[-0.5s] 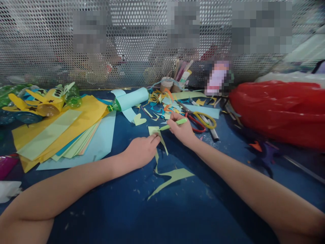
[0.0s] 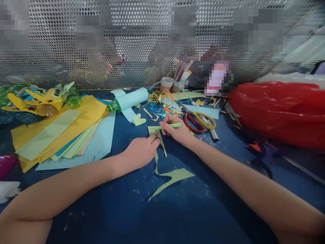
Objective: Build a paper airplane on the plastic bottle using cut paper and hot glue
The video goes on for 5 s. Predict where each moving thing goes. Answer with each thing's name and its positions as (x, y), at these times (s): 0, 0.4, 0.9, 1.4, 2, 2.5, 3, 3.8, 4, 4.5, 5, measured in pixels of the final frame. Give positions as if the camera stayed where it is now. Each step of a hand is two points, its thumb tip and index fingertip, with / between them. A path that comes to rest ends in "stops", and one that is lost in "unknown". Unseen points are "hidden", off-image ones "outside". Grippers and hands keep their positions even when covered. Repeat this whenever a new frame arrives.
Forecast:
green pen: (171, 126) (170, 127) (175, 122) (174, 123) (172, 118) (166, 124) (162, 125) (163, 123) (174, 109) (169, 114) (169, 114)
red and yellow scissors: (197, 120) (197, 120) (197, 120) (197, 120) (197, 120) (197, 120) (197, 120) (197, 120) (197, 120) (195, 120) (206, 102)
left hand: (154, 147)/(158, 142) (154, 147)/(158, 141) (153, 147)/(159, 140) (153, 147)/(159, 141) (145, 127)/(150, 125) (145, 130)/(149, 124) (147, 129)/(147, 122) (149, 128)/(147, 126) (148, 128)/(147, 123) (158, 138)/(151, 125) (154, 136)/(154, 126)
right hand: (158, 122)/(166, 126) (158, 124)/(165, 127) (168, 117)/(174, 122) (168, 120)/(173, 124) (176, 108)/(175, 116) (165, 113)/(169, 122) (167, 111)/(165, 123) (171, 107)/(167, 119) (179, 105)/(175, 107) (189, 116)/(198, 117) (192, 104)/(202, 106)

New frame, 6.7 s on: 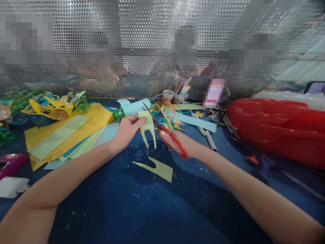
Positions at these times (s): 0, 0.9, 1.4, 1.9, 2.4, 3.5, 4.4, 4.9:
light green paper piece: (146, 121) (145, 121) (143, 121) (142, 120) (140, 118) (136, 110) (140, 113) (140, 114)
left hand: (147, 117)/(146, 124) (147, 117)/(147, 121) (145, 116)/(145, 120) (144, 116)/(143, 121) (142, 114)/(141, 118) (140, 109)/(135, 116) (145, 115)/(137, 123) (145, 116)/(139, 122)
right hand: (157, 132)/(167, 142) (158, 130)/(166, 141) (159, 131)/(168, 142) (160, 130)/(170, 140) (159, 129)/(171, 140) (161, 129)/(165, 144) (162, 131)/(158, 149) (162, 131)/(162, 145)

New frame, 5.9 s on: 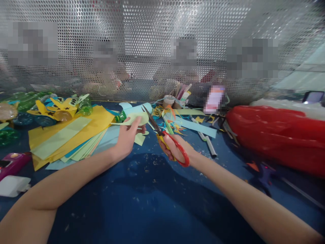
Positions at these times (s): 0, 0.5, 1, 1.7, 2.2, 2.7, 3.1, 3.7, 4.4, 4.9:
red and yellow scissors: (165, 138) (164, 137) (165, 137) (164, 138) (164, 137) (163, 139) (163, 139) (162, 139) (183, 121) (190, 117)
light green paper piece: (140, 118) (138, 118) (137, 119) (134, 119) (134, 117) (136, 117) (138, 118) (139, 118) (158, 138) (156, 126)
left hand: (142, 117)/(141, 120) (141, 116)/(141, 118) (139, 114)/(140, 118) (135, 111)/(136, 120) (139, 117)/(136, 114) (141, 118)/(138, 114) (144, 119)/(140, 115) (145, 120)/(138, 115) (163, 143)/(162, 117) (155, 129)/(157, 128)
right hand: (160, 133)/(166, 148) (159, 134)/(165, 147) (159, 135)/(167, 148) (158, 137)/(168, 150) (158, 139)/(169, 147) (159, 139)/(164, 156) (159, 139)/(162, 155) (157, 137)/(164, 150) (168, 122)/(169, 127) (169, 120)/(177, 124)

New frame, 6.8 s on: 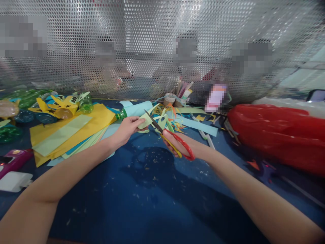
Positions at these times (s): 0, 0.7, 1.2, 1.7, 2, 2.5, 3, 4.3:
red and yellow scissors: (169, 137) (172, 128) (176, 122) (167, 125) (199, 114) (170, 128) (164, 133) (164, 133)
light green paper piece: (145, 120) (143, 121) (156, 140) (157, 142) (156, 141) (149, 123) (146, 118) (146, 119)
left hand: (147, 119)/(148, 122) (145, 119)/(146, 121) (157, 138)/(156, 143) (158, 142)/(154, 138) (156, 140)/(154, 136) (149, 122)/(145, 121) (146, 117)/(142, 117) (146, 117)/(142, 117)
right hand: (161, 135)/(168, 147) (165, 122)/(174, 135) (166, 131)/(170, 125) (167, 129)/(170, 127) (186, 114)/(195, 115) (164, 124)/(166, 136) (160, 135)/(161, 142) (160, 132)/(164, 143)

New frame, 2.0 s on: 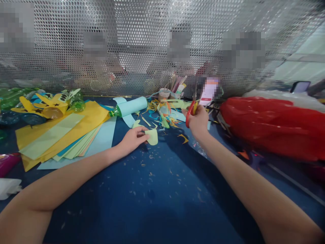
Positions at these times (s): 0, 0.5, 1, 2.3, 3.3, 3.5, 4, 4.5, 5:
red and yellow scissors: (193, 108) (164, 123) (158, 129) (158, 129) (168, 116) (171, 116) (166, 117) (160, 124) (154, 132)
light green paper piece: (152, 137) (143, 119) (140, 115) (140, 115) (145, 121) (149, 126) (148, 125) (137, 109) (136, 109)
left hand: (151, 136)/(149, 133) (143, 119)/(139, 118) (140, 113)/(136, 113) (140, 114)/(136, 114) (147, 120)/(143, 119) (152, 127)/(148, 125) (150, 124)/(150, 125) (138, 109)/(136, 113) (137, 108)/(136, 113)
right hand: (180, 108)/(189, 110) (159, 119)/(162, 132) (154, 131)/(156, 138) (154, 128)/(160, 139) (151, 127)/(163, 125) (153, 128)/(164, 122) (160, 117)/(158, 127) unknown

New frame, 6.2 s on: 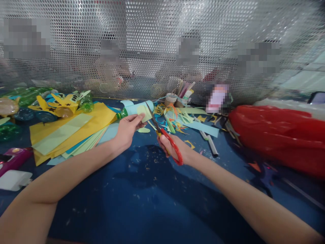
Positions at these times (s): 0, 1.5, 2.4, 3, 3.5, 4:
red and yellow scissors: (162, 136) (165, 134) (196, 133) stops
light green paper piece: (144, 113) (144, 116) (157, 136) (161, 144) stops
small light green paper cutout: (144, 129) (144, 129) (144, 129) (144, 129) (146, 129) (145, 117)
left hand: (146, 113)/(144, 118) (146, 115)/(144, 119) (157, 138)/(154, 133) (145, 126)/(143, 119) (143, 133)/(147, 129) (145, 120)/(146, 119)
right hand: (158, 136)/(164, 146) (161, 129)/(167, 142) (163, 130)/(162, 129) (166, 135)/(168, 136) (182, 123)/(184, 127) (199, 123)/(200, 123)

